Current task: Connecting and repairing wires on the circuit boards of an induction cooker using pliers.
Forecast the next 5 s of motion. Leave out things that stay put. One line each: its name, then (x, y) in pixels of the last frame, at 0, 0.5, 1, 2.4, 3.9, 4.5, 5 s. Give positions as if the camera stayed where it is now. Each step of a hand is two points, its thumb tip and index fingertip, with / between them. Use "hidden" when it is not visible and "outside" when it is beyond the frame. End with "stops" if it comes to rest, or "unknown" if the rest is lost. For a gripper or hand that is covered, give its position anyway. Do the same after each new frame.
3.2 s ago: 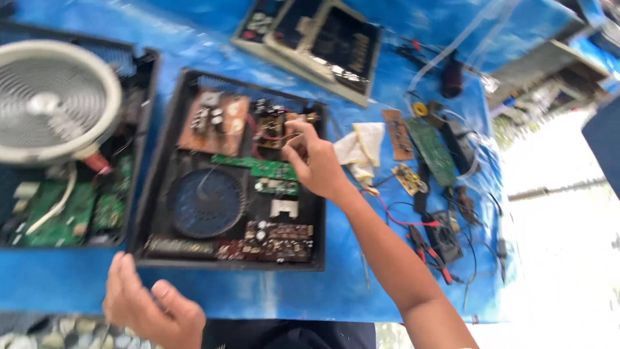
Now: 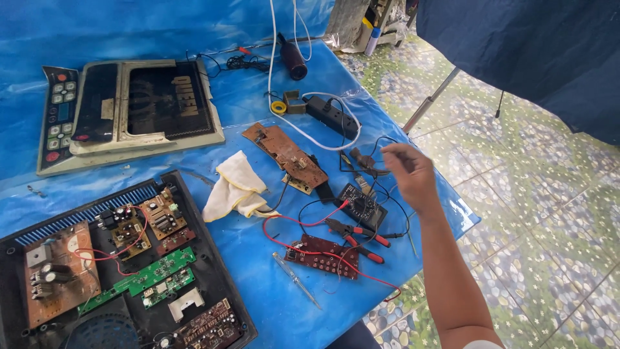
thin black wire: (380, 141) (400, 150) (376, 263) (353, 288) outside outside outside
right hand: (386, 156)/(380, 150) (427, 171)/(422, 167) (394, 283)/(389, 277) (334, 251)/(327, 238) outside (401, 348)/(391, 337) outside

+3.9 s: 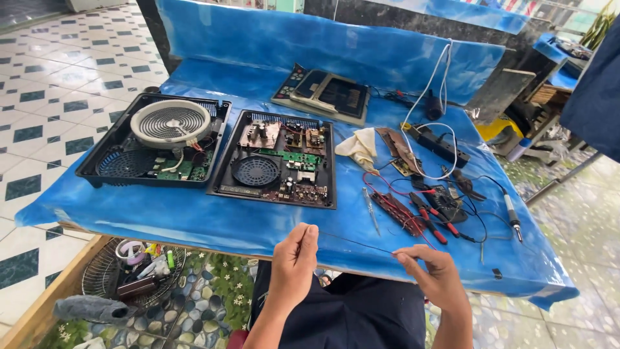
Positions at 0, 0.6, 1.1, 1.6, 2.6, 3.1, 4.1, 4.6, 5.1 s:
thin black wire: (355, 242) (378, 234) (387, 236) (358, 217) (404, 233) (383, 213) (345, 146) stops
left hand: (313, 232)/(310, 256) (324, 235)/(316, 259) (325, 237)/(324, 248) (353, 256)/(348, 260) (369, 253)/(365, 229) (359, 249)/(349, 262) (339, 165)/(334, 177) (336, 160)/(332, 171) (334, 161)/(332, 172)
right hand: (402, 258)/(392, 255) (439, 237)/(433, 234) (458, 238)/(448, 235) (430, 236)/(423, 232) (393, 240)/(384, 244) (416, 157)/(415, 150) (329, 124)/(328, 123) (323, 122)/(322, 121) (322, 129)/(322, 128)

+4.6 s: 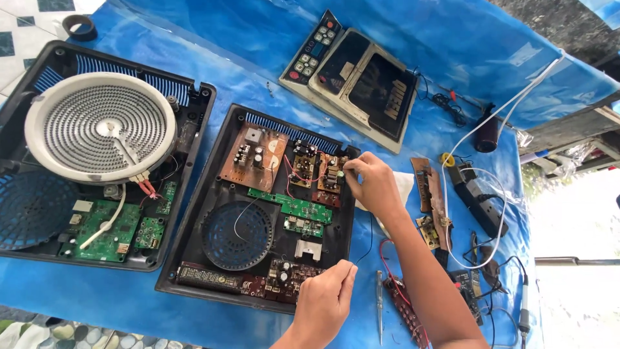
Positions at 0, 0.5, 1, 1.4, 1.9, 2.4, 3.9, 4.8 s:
thin black wire: (371, 231) (368, 228) (364, 227) (365, 224) (354, 225) (354, 272) outside outside
left hand: (353, 271)/(343, 288) (348, 264)/(343, 280) (347, 266)/(343, 279) (346, 266)/(342, 280) (335, 256)/(333, 269) (331, 252)/(335, 263) (361, 297)/(358, 268) (361, 284)/(349, 326)
right hand: (345, 172)/(345, 169) (341, 176)/(340, 172) (340, 176)/(340, 175) (338, 177)/(336, 172) (355, 196)/(351, 177) (359, 254)/(343, 238) (352, 330)/(351, 334) (360, 332)/(365, 314)

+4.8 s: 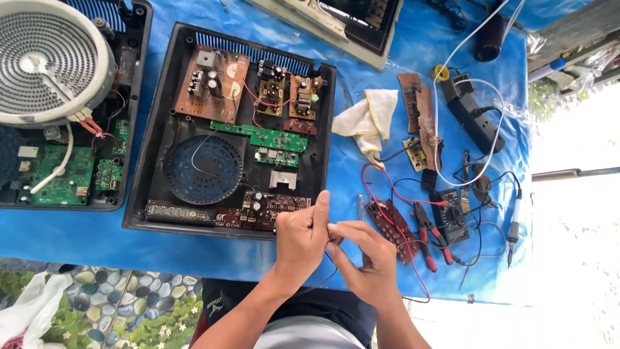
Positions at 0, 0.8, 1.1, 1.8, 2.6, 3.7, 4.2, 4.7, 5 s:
thin black wire: (329, 276) (326, 265) (323, 270) (331, 260) (339, 262) (349, 277) (314, 228) (296, 219) (305, 230)
red and black handled pliers: (428, 233) (428, 233) (428, 233) (429, 226) (364, 263) (438, 195) (421, 204) stops
left hand: (328, 200)/(320, 242) (312, 263)/(286, 277) (312, 270)/(285, 284) (328, 281)/(324, 285) (335, 252)/(325, 274) (327, 242)/(329, 273) (363, 281)/(356, 294) (345, 283)/(337, 298) (333, 276)/(338, 284)
right hand: (329, 246)/(332, 228) (336, 273)/(334, 268) (370, 254)/(372, 255) (421, 233)/(434, 220) (348, 276)/(377, 270) (429, 197)/(443, 190) (316, 239)/(317, 224) (298, 221)/(301, 218) (304, 224)/(307, 222)

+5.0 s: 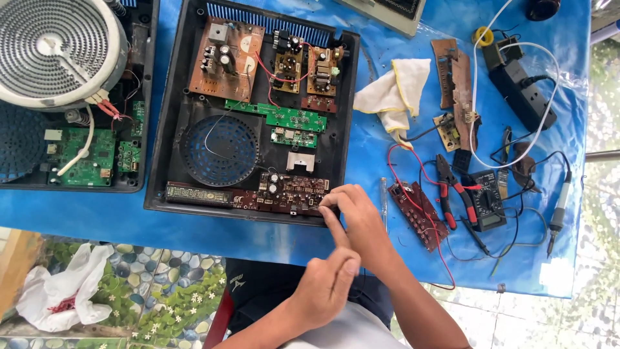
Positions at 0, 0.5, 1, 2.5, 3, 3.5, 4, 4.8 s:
thin black wire: (323, 215) (342, 268) (314, 205) (355, 149) (347, 139) stops
left hand: (351, 264)/(356, 272) (331, 237)/(333, 224) (244, 213)/(250, 205) (330, 203)/(337, 210) (327, 181)/(353, 182) (318, 173)/(340, 175) (312, 167)/(335, 167) (311, 158)/(334, 155)
right hand: (321, 209)/(324, 207) (344, 227)/(345, 230) (386, 208)/(383, 209) (352, 72)/(353, 79) (346, 66)/(349, 71) (335, 72)/(341, 75) (331, 73)/(332, 71) (338, 72)/(334, 70)

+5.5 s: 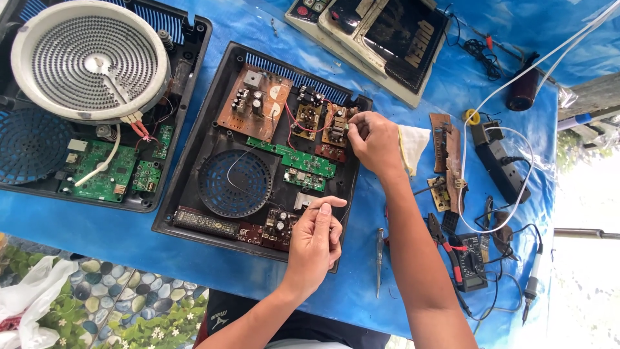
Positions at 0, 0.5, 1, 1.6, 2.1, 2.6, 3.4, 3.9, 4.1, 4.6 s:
left hand: (329, 206)/(347, 206) (328, 205)/(348, 207) (328, 204)/(348, 203) (331, 202)/(351, 205) (333, 204)/(352, 206) (332, 205)/(351, 213) (331, 204)/(350, 208) (330, 204)/(344, 233) (330, 204)/(350, 210) (331, 203)/(350, 204)

